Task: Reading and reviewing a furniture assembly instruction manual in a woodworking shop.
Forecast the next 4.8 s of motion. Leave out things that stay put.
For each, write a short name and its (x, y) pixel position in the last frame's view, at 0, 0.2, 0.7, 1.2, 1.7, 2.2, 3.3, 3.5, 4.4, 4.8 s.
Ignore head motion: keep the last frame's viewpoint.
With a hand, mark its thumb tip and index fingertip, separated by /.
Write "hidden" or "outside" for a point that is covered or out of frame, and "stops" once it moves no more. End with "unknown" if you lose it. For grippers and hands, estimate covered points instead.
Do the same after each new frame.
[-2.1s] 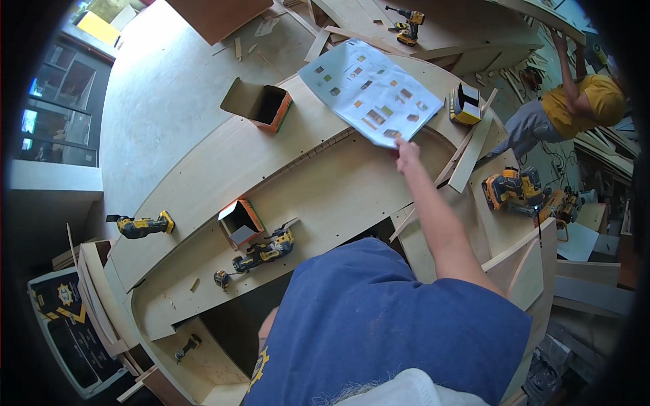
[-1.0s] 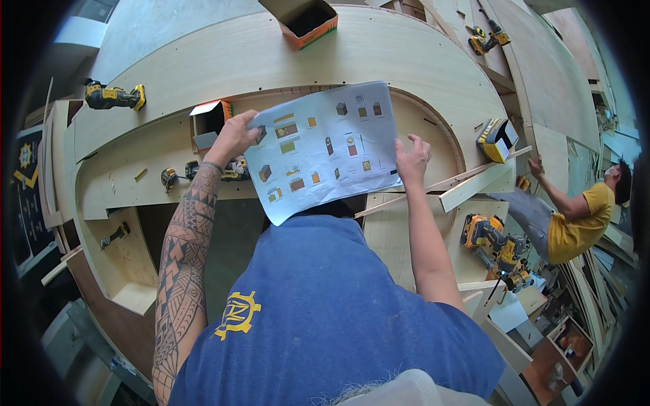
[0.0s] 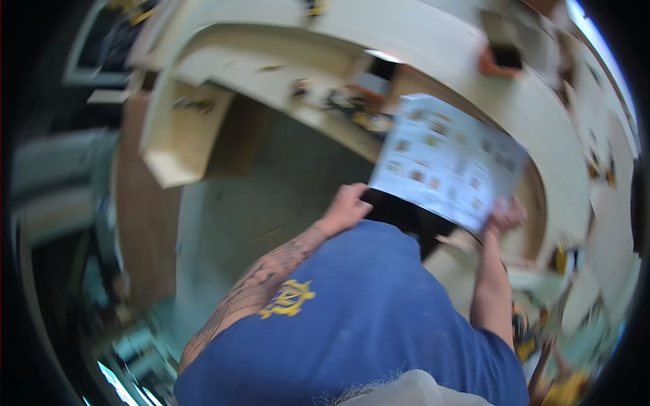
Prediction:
yellow and black oscillating multi-tool: (357, 111) (357, 111) (357, 111) (357, 111) (346, 113) (326, 94) (322, 91) stops
left hand: (368, 201)/(368, 184) (361, 220)/(362, 208) (363, 223)/(364, 210) (366, 173)/(352, 151) (367, 111)/(346, 119) (333, 95)/(318, 96) (367, 183)/(364, 175) (366, 180)/(363, 177) (371, 178)/(366, 174) (371, 177)/(365, 175)

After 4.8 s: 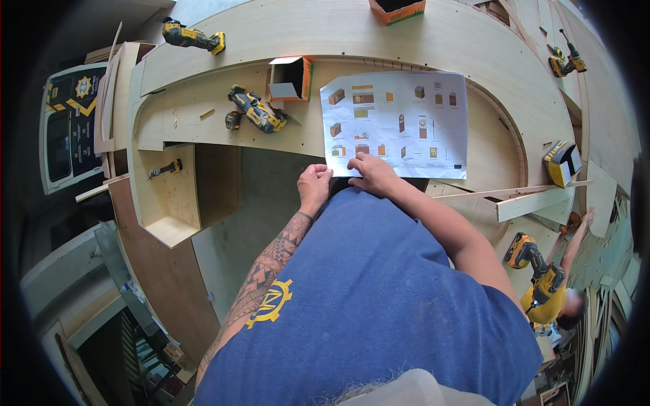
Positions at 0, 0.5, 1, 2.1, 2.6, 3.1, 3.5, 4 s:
right hand: (352, 178)/(353, 166) (342, 183)/(343, 171) (341, 182)/(341, 168) (458, 126)/(476, 116) stops

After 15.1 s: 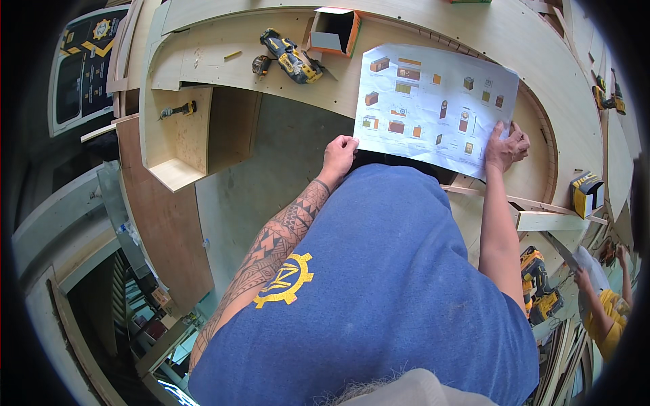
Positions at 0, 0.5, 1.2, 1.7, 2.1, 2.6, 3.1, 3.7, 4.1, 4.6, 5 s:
printed furniture instruction manual: (437, 107) (437, 107) (436, 106) (436, 106) (436, 106) (435, 107) (437, 106) (458, 107) (495, 113) (445, 105) (436, 104)
left hand: (358, 136)/(357, 141) (358, 136)/(357, 141) (358, 136)/(357, 141) (357, 135)/(357, 140) (357, 135)/(357, 140) (357, 135)/(357, 139) (358, 135)/(358, 139) (355, 135)/(356, 137) (350, 135)/(352, 141) (348, 116)/(353, 118) (367, 131)/(363, 127)
right hand: (500, 121)/(514, 120) (500, 120)/(514, 121) (499, 120)/(514, 120) (499, 120)/(514, 120) (499, 120)/(514, 121) (499, 120)/(514, 120) (501, 120)/(514, 121) (539, 123)/(542, 125) (564, 127)/(567, 131) (510, 117)/(522, 120) (494, 115)/(502, 121)

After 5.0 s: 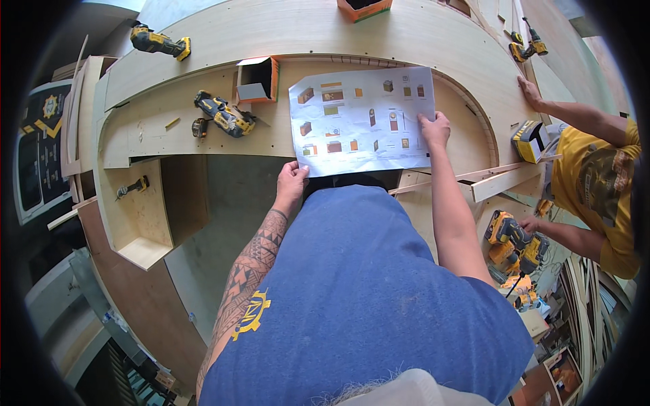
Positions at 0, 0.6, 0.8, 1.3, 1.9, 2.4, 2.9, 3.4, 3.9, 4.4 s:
printed furniture instruction manual: (363, 120) (424, 79) (436, 71) (441, 74) stops
left hand: (307, 165)/(304, 162) (321, 174)/(319, 170) (309, 177)/(307, 173) (309, 163)/(319, 147) unknown
right hand: (419, 110)/(428, 112) (486, 80)/(491, 83) (491, 79)/(505, 81) (375, 129)/(379, 124) (371, 128)/(377, 123) stops

